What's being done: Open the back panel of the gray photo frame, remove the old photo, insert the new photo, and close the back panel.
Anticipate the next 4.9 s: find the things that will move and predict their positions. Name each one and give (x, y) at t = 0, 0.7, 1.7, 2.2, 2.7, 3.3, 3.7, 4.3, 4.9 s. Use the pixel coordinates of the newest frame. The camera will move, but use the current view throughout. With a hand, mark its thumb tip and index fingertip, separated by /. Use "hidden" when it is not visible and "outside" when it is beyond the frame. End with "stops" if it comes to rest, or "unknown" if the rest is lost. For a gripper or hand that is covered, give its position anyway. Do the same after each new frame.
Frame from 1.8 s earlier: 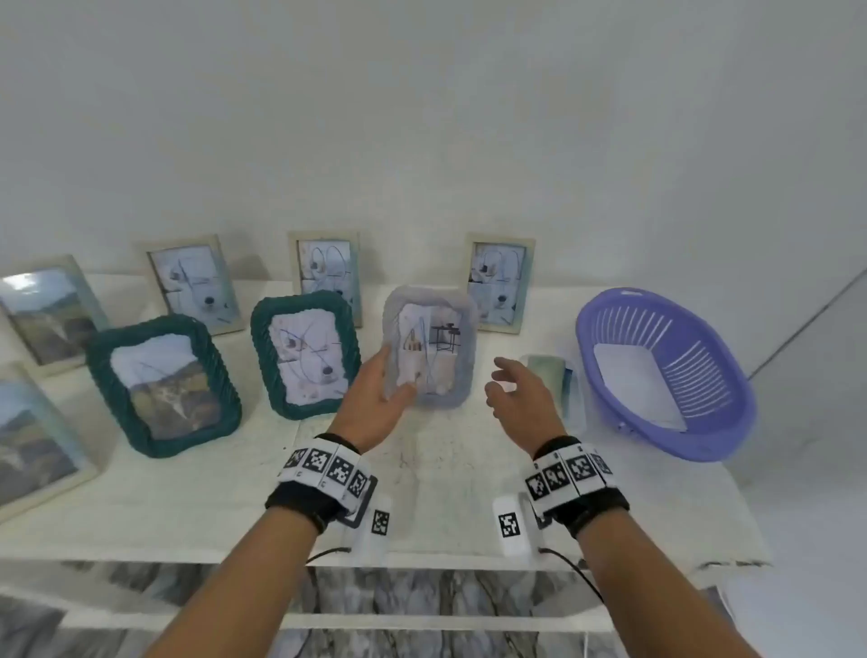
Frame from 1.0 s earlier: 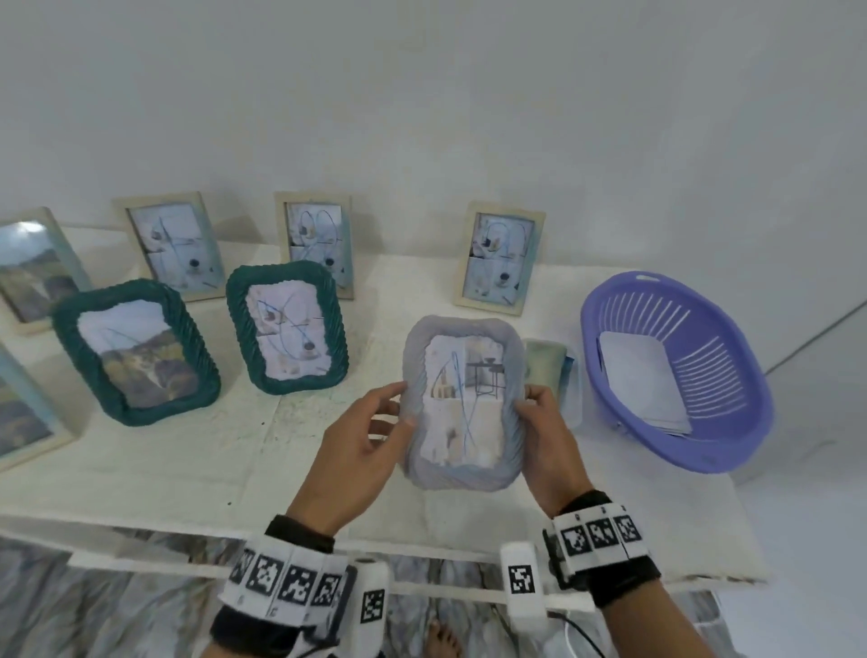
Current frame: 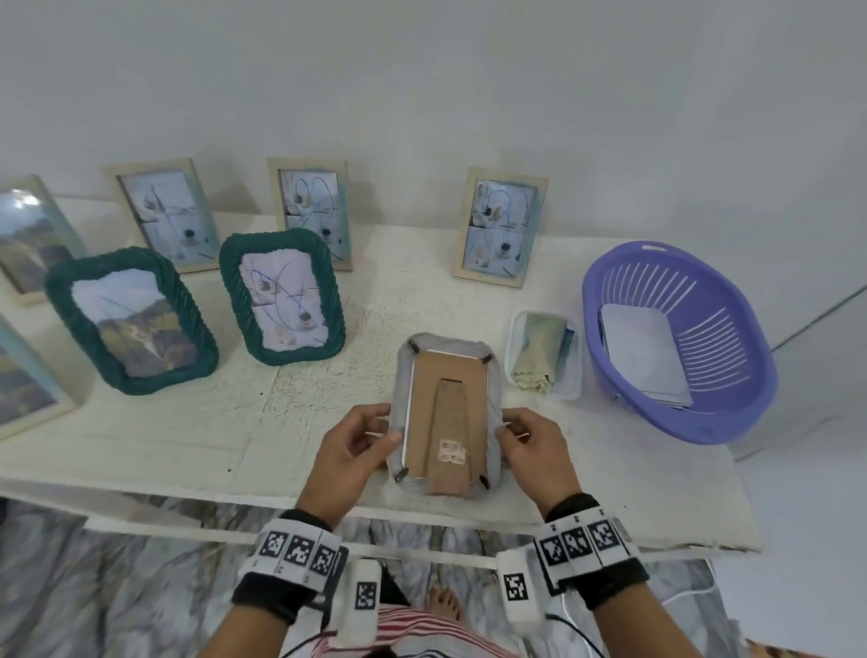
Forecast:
gray photo frame: (446, 414) (442, 431) (440, 437) stops
brown cardboard back panel: (447, 422) (442, 437) (438, 443) (437, 443) (437, 442) (437, 445) (434, 440) (444, 429) (554, 479)
left hand: (402, 429)/(394, 413) (428, 434)/(396, 381) (425, 423)/(407, 383) (425, 456)/(392, 381) (427, 459)/(391, 379) (402, 490)/(386, 399) (391, 477)/(398, 423) stops
right hand: (500, 427)/(494, 420) (482, 406)/(472, 372) (455, 437)/(467, 399) (485, 460)/(465, 442) (501, 488)/(483, 498) (480, 498)/(456, 467) (420, 488)/(454, 476) (426, 476)/(462, 457) (542, 530)/(579, 510)

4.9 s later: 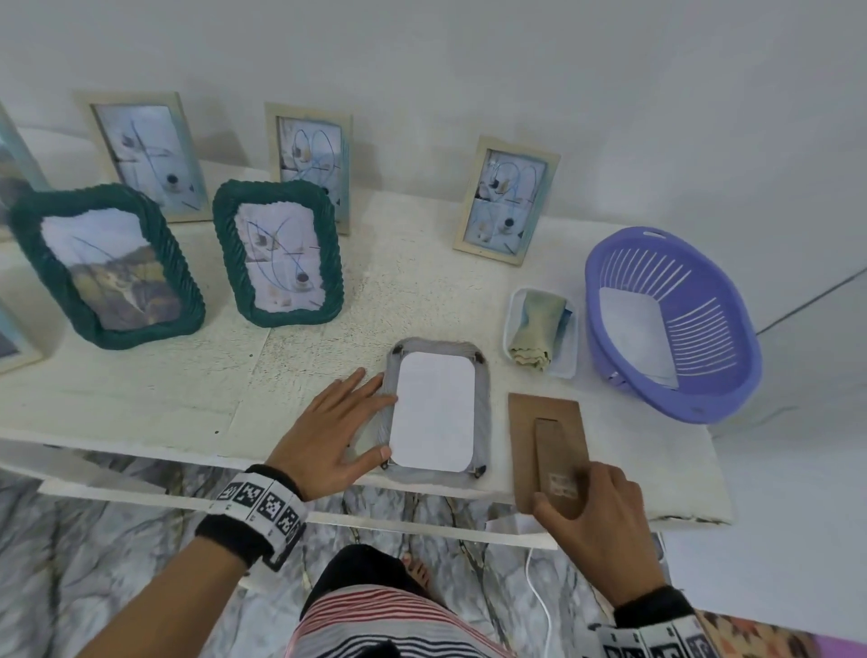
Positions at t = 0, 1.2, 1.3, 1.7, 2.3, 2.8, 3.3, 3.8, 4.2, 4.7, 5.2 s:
photo of beige furniture collage: (433, 411) (435, 405) (435, 403) (441, 389) (535, 378) (449, 379) (488, 379) (612, 403) (611, 422) (628, 426) (628, 426)
purple plastic basket: (672, 324) (672, 324) (672, 324) (672, 324) (672, 324) (672, 324) (671, 321) (713, 318) (684, 334) (676, 339) (674, 340)
left hand: (389, 446)/(394, 394) (390, 440)/(391, 384) (390, 440)/(390, 383) (398, 446)/(391, 379) (397, 441)/(392, 379) (404, 404)/(403, 359) (444, 394)/(448, 350) (576, 401)/(576, 375) (589, 392)/(581, 378) (619, 358)/(597, 327) (623, 362)/(598, 323)
right hand: (536, 500)/(572, 482) (439, 465)/(444, 457) (440, 460)/(442, 458) (459, 451)/(444, 412) (558, 419)/(568, 396) (472, 433)/(481, 416) (648, 426)/(666, 388) (715, 374)/(713, 349) (652, 426)/(653, 395) (690, 307)/(680, 289) (627, 324)/(627, 298)

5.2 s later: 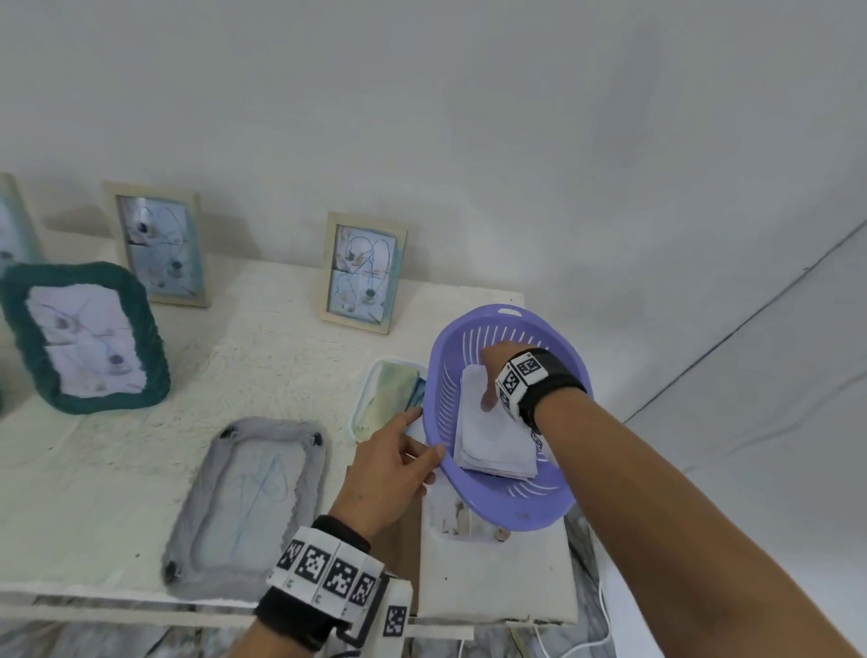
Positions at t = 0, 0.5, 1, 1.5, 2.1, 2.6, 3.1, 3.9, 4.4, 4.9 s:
brown cardboard back panel: (401, 543) (401, 543) (401, 543) (401, 543) (401, 543) (401, 543) (401, 543) (379, 527) (274, 499) (241, 503)
photo of pale still life with white back: (494, 423) (499, 388) (331, 407) (211, 481) (204, 501) (188, 514) (174, 518) (128, 519) (128, 519) hidden
left hand: (442, 444)/(427, 401) (425, 423)/(417, 397) (311, 397)/(317, 381) (208, 476)/(218, 458) (212, 493)/(220, 457) (211, 500)/(221, 451) (210, 496)/(223, 450) (189, 505)/(210, 470) (195, 510)/(212, 473) (195, 510)/(213, 473)
right hand: (486, 394)/(489, 366) (514, 334)/(495, 324) (379, 350)/(379, 310) (287, 469)/(303, 432) (281, 492)/(304, 449) (281, 495)/(293, 495) (282, 491)/(293, 494) (351, 534)/(402, 524) (243, 495)/(297, 488) (207, 496)/(273, 464)

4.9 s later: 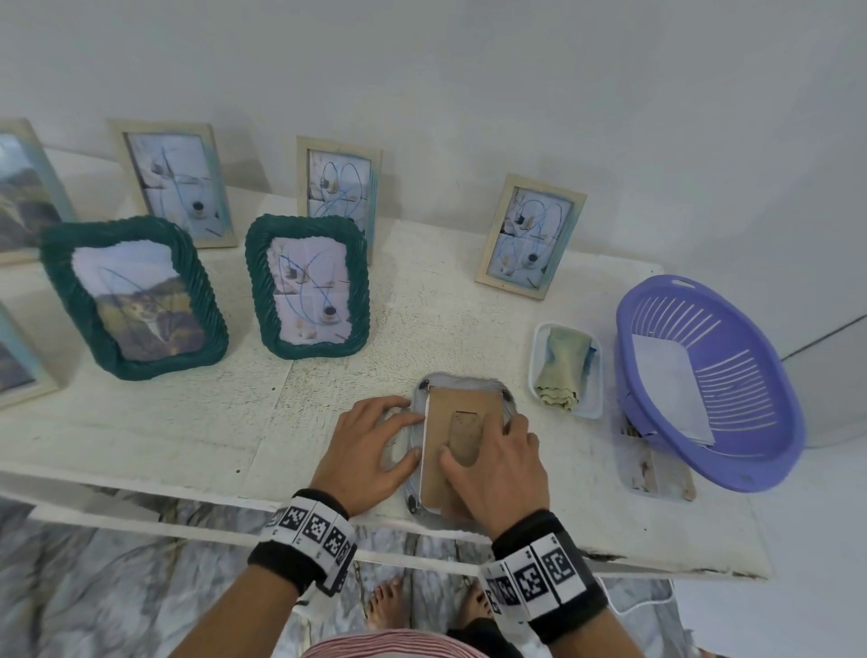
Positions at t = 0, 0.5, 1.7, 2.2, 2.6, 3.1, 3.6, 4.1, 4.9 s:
left hand: (418, 452)/(422, 421) (418, 453)/(423, 420) (434, 473)/(440, 431) (433, 472)/(439, 431) (433, 473)/(438, 432) (454, 489)/(440, 435) (455, 489)/(442, 434) (455, 488)/(441, 434) (417, 508)/(408, 501)
right hand: (442, 440)/(486, 416) (439, 444)/(482, 425) (525, 494)/(508, 489) (503, 543)/(498, 521) (503, 531)/(518, 528) (501, 529)/(510, 528) (505, 520)/(501, 514) (505, 519)/(507, 524) (468, 539)/(467, 498)

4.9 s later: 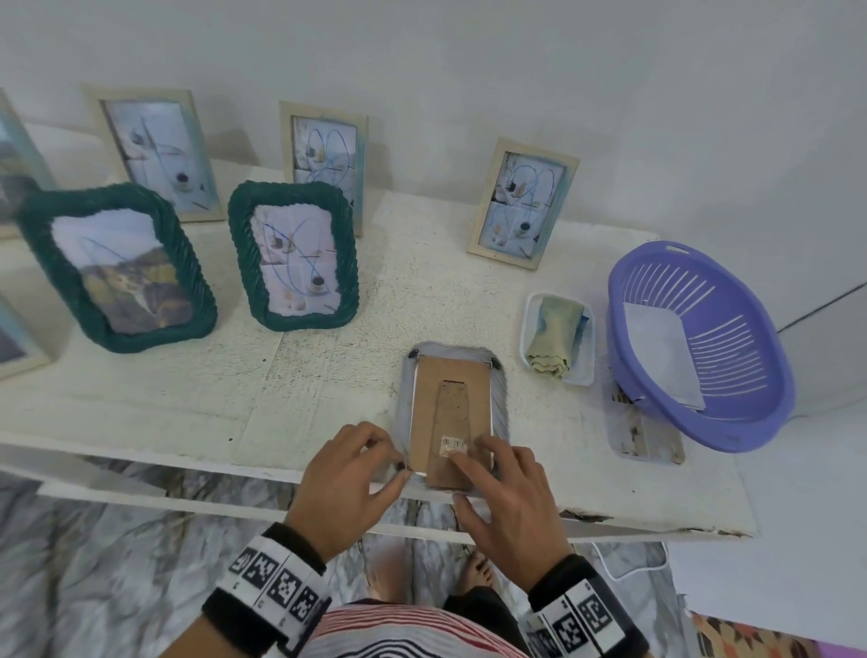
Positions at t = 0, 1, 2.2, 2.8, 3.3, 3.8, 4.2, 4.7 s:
gray photo frame: (451, 417) (452, 417) (452, 417) (449, 417) (447, 415) (450, 414) (446, 413) (459, 399)
left hand: (407, 472)/(399, 466) (422, 438)/(427, 407) (445, 441)/(444, 401) (434, 401)/(431, 366) (426, 374)/(418, 355) (433, 376)/(424, 358) (407, 355)/(413, 352) (429, 363)/(446, 347)
right hand: (457, 501)/(456, 462) (454, 490)/(457, 448) (489, 384)/(489, 354) (467, 420)/(467, 387) (466, 421)/(466, 390) (466, 420)/(466, 389) (462, 418)/(458, 389) (487, 382)/(477, 363)

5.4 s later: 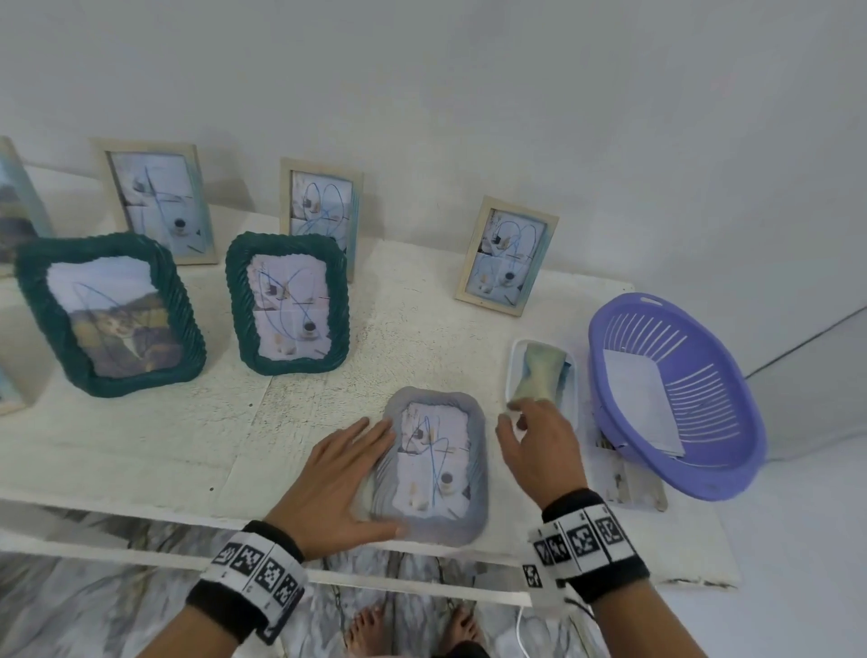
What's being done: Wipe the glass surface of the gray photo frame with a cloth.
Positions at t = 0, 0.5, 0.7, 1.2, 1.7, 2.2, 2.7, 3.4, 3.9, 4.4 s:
light green cloth: (539, 376) (541, 362) (527, 354) (431, 412) (419, 434) (415, 452) (420, 465) (441, 423) (449, 427) (431, 469)
right hand: (502, 413)/(508, 405) (538, 393)/(534, 361) (529, 386)/(523, 353) (446, 458)/(428, 432) (438, 479)/(427, 466) (445, 490)/(418, 476) (452, 499)/(419, 484) (468, 437)/(448, 433) (472, 440)/(455, 441) (454, 494)/(435, 490)

